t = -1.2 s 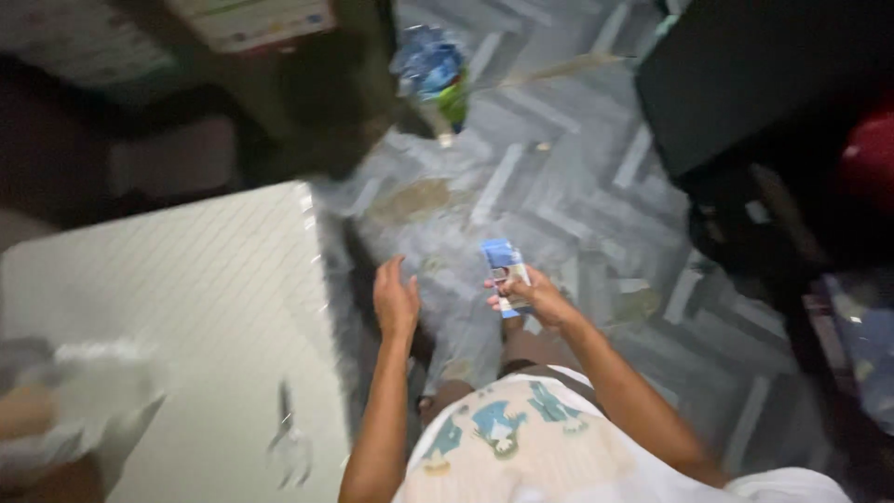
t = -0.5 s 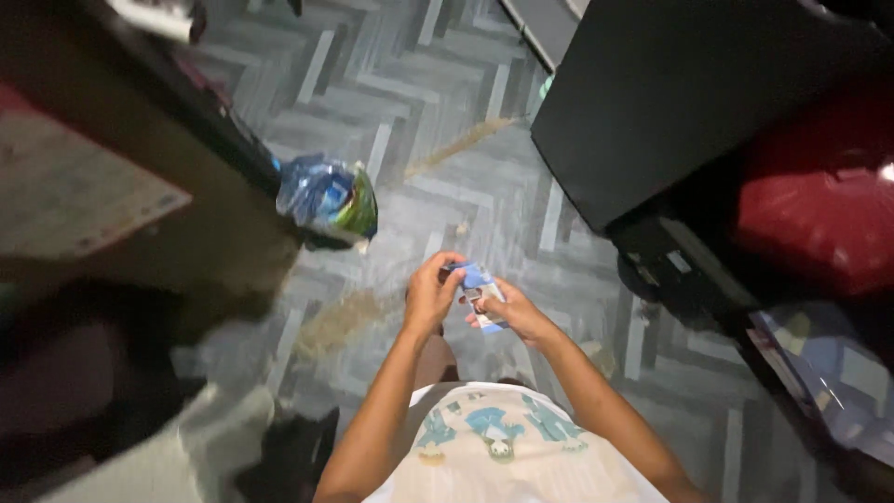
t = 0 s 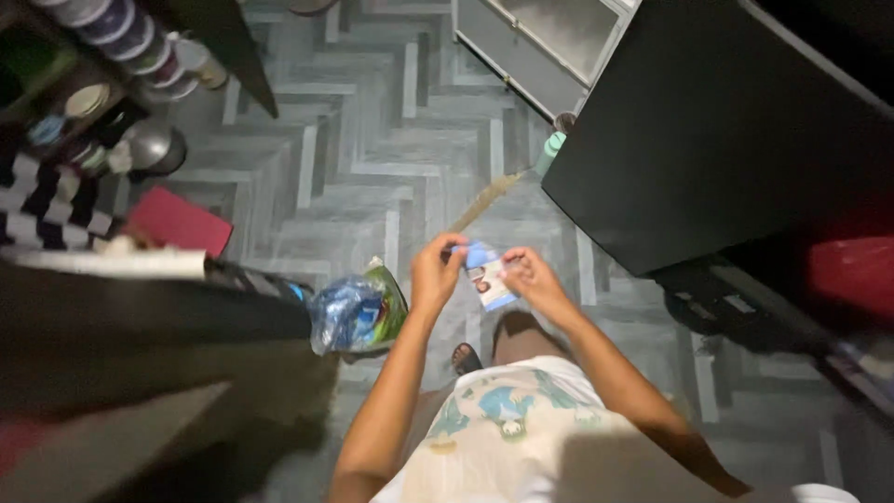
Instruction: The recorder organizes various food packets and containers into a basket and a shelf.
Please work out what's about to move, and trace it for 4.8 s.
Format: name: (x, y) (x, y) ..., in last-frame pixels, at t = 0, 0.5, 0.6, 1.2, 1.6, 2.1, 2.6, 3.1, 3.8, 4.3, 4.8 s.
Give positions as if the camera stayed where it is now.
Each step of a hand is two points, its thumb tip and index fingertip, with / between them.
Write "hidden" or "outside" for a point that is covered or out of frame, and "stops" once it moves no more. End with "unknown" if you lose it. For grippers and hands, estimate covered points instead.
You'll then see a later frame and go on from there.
blue and red food packet: (487, 275) (499, 96) (505, 57) outside outside outside outside (527, 6) (533, 12) outside outside
left hand: (463, 251)/(462, 243) (459, 52)/(464, 54) (448, 24)/(450, 26) outside outside outside outside outside outside outside outside
right hand: (503, 278)/(503, 264) (508, 84)/(507, 77) (512, 51)/(508, 45) outside outside outside outside outside outside outside outside

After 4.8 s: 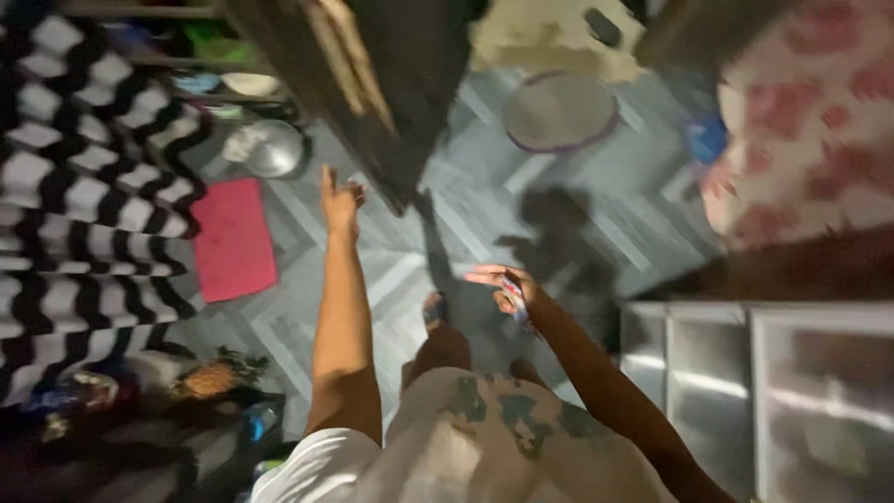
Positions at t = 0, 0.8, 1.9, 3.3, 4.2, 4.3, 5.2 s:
blue and red food packet: (515, 300) (427, 181) hidden outside outside outside outside
dark gray room door: (377, 84) (432, 49) outside outside stops
left hand: (352, 183)/(326, 163) (399, 150)/(387, 99) (632, 82)/(651, 65) outside outside outside outside
right hand: (507, 265)/(476, 268) (416, 156)/(412, 138) (724, 69)/(727, 54) outside outside outside outside

